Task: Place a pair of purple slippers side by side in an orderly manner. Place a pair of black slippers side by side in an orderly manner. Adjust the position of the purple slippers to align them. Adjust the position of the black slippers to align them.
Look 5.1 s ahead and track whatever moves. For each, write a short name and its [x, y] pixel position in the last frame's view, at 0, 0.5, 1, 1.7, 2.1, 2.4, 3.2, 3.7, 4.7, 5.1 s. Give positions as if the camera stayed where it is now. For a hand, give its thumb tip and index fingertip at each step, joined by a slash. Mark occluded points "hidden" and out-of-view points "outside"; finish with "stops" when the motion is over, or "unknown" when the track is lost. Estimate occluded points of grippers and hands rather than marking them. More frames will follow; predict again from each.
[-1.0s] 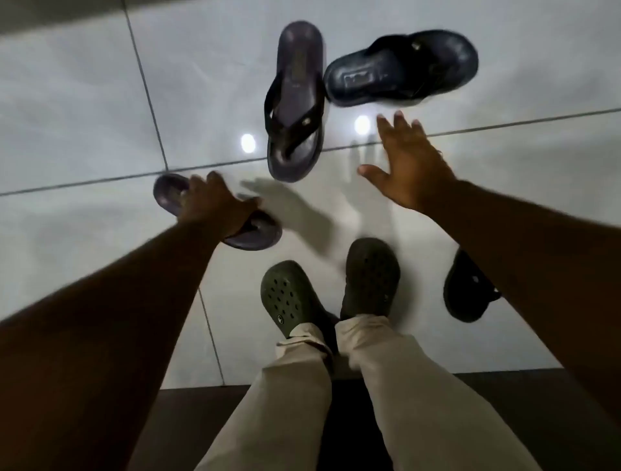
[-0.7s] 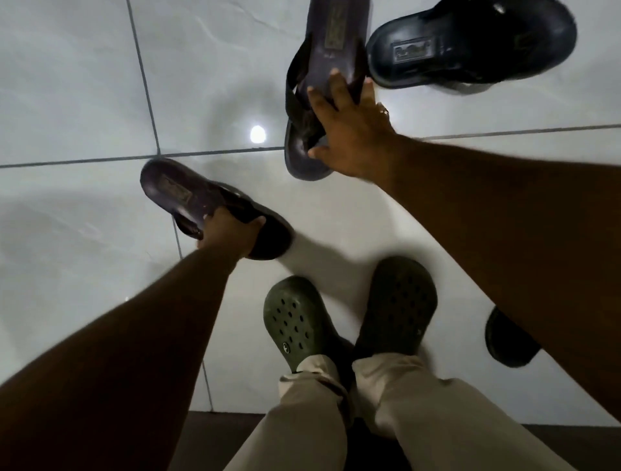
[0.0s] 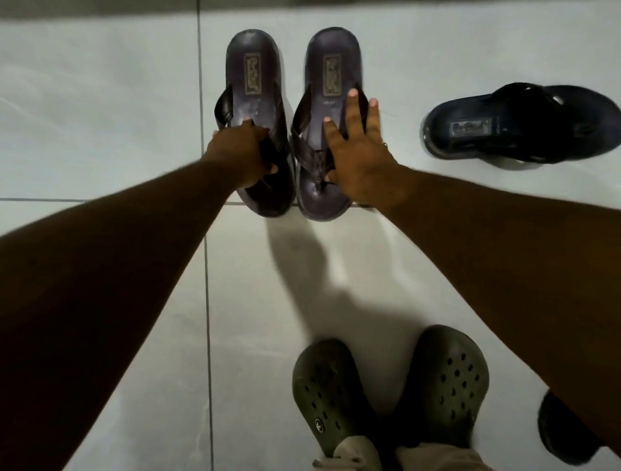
purple flip-flop slipper: [257, 122] [251, 109] [286, 118] [336, 129] [336, 129] [336, 129] [336, 129] [238, 114] [28, 106] [20, 73]
purple flip-flop slipper: [329, 123] [316, 111] [316, 111] [316, 111] [316, 111] [316, 111] [316, 111] [306, 114] [74, 100] [97, 81]
black flip-flop slipper: [524, 123] [524, 123] [524, 123] [524, 123] outside outside outside hidden hidden outside
black flip-flop slipper: [572, 423] [572, 423] [602, 385] [534, 281] [496, 215] [483, 139] [563, 119] [537, 118] stops
left hand: [272, 170]/[267, 144] [305, 168]/[275, 98] [519, 189]/[507, 139] [582, 347]/[560, 293] [520, 245]/[509, 196] [506, 174]/[495, 133] [431, 151]/[410, 69] [247, 170]/[248, 123] [74, 167]/[69, 116] [294, 148]/[277, 69]
right hand: [326, 179]/[330, 116] [419, 190]/[460, 115] [602, 412]/outside outside [607, 178]/outside [604, 182]/outside [605, 120]/outside [304, 155]/[315, 102] [106, 146]/[104, 96] [439, 126]/[487, 76]

